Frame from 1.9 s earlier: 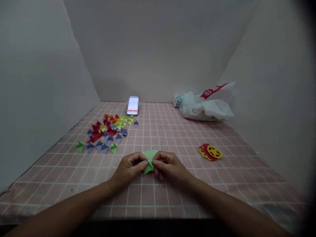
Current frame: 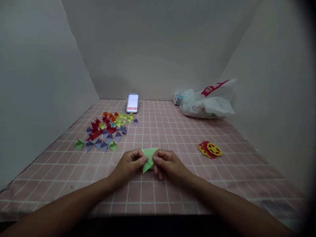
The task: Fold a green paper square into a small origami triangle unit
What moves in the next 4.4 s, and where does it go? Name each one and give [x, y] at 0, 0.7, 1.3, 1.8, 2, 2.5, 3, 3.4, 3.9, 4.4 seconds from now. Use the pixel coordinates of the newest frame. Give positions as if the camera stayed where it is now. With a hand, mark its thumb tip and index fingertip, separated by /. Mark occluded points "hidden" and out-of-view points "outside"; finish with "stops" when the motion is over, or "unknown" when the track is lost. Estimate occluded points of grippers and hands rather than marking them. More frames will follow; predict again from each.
left hand: [149, 158]/[143, 164] [148, 157]/[143, 163] [146, 154]/[142, 162] [149, 157]/[147, 158] [148, 158]/[147, 158] [146, 158]/[142, 162] [147, 158]/[142, 160] [148, 156]/[145, 159] [149, 157]/[143, 163] [150, 160]/[144, 164]
right hand: [152, 157]/[154, 164] [152, 157]/[156, 163] [152, 159]/[153, 162] [153, 159]/[155, 162] [154, 159]/[155, 162] [151, 162]/[151, 160] [155, 161]/[153, 165] [154, 160]/[152, 157] [153, 162]/[150, 157] [154, 159]/[151, 160]

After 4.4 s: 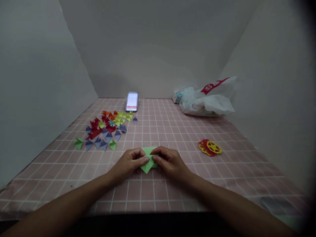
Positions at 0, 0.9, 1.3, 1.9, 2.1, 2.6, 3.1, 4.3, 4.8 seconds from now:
folded green origami paper: [148, 164] [150, 159] [151, 157] [153, 159] [155, 165] [156, 162] [152, 162] stops
left hand: [149, 158]/[144, 162] [150, 156]/[144, 158] [149, 154]/[145, 159] [150, 159]/[145, 163] [150, 162]/[145, 165] [150, 159]/[147, 163] [148, 156]/[143, 154] stops
right hand: [153, 157]/[151, 158] [154, 153]/[157, 162] [155, 153]/[159, 157] [155, 154]/[158, 159] [153, 156]/[156, 162] [154, 153]/[158, 158] [152, 156]/[158, 159] [151, 157]/[157, 161] [151, 157]/[157, 161]

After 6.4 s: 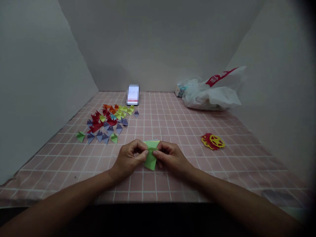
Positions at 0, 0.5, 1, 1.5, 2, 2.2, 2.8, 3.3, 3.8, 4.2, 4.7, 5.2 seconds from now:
folded green origami paper: [151, 159] [150, 161] [150, 161] [151, 159] [153, 159] [152, 156] [152, 153] [153, 153] [150, 149] [151, 153] [149, 153] [149, 156]
left hand: [147, 151]/[146, 153] [148, 153]/[144, 147] [149, 153]/[143, 146] [148, 152]/[142, 145] [151, 151]/[147, 156] [150, 149]/[145, 154] [148, 148]/[143, 152] [152, 152]/[149, 156] [146, 145]/[143, 151] [150, 149]/[146, 153] [150, 148]/[145, 152] [150, 150]/[147, 148]
right hand: [152, 152]/[159, 157] [152, 153]/[153, 154] [153, 151]/[157, 158] [151, 154]/[155, 158] [152, 154]/[158, 158] [153, 152]/[157, 155] [154, 149]/[158, 157] [155, 152]/[159, 159] [155, 146]/[159, 152] [155, 148]/[162, 156] [154, 149]/[159, 153] [156, 152]/[155, 149]

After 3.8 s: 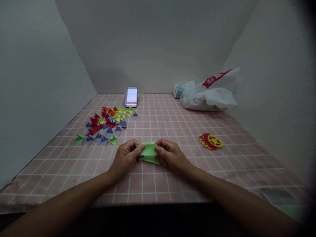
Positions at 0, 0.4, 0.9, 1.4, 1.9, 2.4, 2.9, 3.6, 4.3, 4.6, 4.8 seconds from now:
folded green origami paper: [149, 150] [150, 154] [148, 154] [148, 157] [147, 159] [148, 156] stops
left hand: [145, 146]/[142, 153] [149, 150]/[145, 154] [148, 149]/[144, 153] [149, 152]/[146, 150] [149, 150]/[148, 155] [150, 151]/[149, 148] [148, 151]/[148, 148] [149, 149]/[148, 155] [149, 153]/[149, 147] [148, 152]/[149, 148] [147, 152]/[147, 150]
right hand: [154, 147]/[158, 153] [154, 149]/[160, 157] [153, 150]/[157, 154] [154, 154]/[153, 150] [155, 154]/[153, 153] [156, 153]/[156, 150] [156, 153]/[158, 151] [158, 157]/[156, 156] [156, 153]/[157, 150] stops

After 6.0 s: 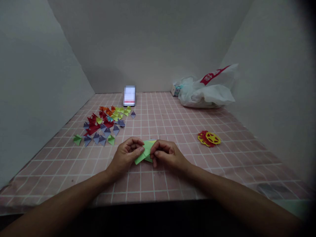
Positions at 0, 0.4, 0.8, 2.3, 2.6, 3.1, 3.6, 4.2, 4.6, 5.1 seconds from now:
folded green origami paper: [144, 155] [144, 159] [146, 155] [150, 157] [149, 157] [148, 154] [146, 152] [146, 154] [147, 155] [147, 159]
left hand: [144, 148]/[142, 146] [146, 154]/[146, 150] [143, 147]/[147, 144] [147, 150]/[147, 154] [147, 150]/[145, 156] [146, 149]/[143, 153] [143, 146]/[140, 148] [145, 149]/[142, 150] [146, 149]/[144, 151] [148, 152]/[145, 157]
right hand: [155, 155]/[153, 154] [149, 155]/[152, 161] [151, 150]/[157, 158] [156, 153]/[149, 154] [156, 153]/[150, 151] [154, 151]/[149, 151] [151, 153]/[152, 158] [150, 151]/[151, 155] [150, 151]/[154, 158] [148, 154]/[153, 161]

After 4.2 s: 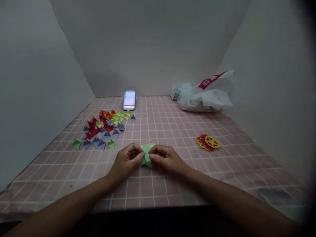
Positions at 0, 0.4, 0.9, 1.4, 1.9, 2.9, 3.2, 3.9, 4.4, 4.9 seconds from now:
folded green origami paper: [146, 159] [146, 159] [147, 164] [146, 164] [153, 200] outside outside outside outside outside
left hand: [145, 154]/[142, 154] [146, 154]/[143, 155] [147, 156]/[144, 162] [147, 157]/[144, 162] [156, 189]/[152, 196] outside outside outside outside outside
right hand: [149, 156]/[150, 159] [150, 155]/[154, 162] [148, 158]/[152, 165] [147, 160]/[151, 163] [156, 198]/[160, 192] outside outside outside outside outside

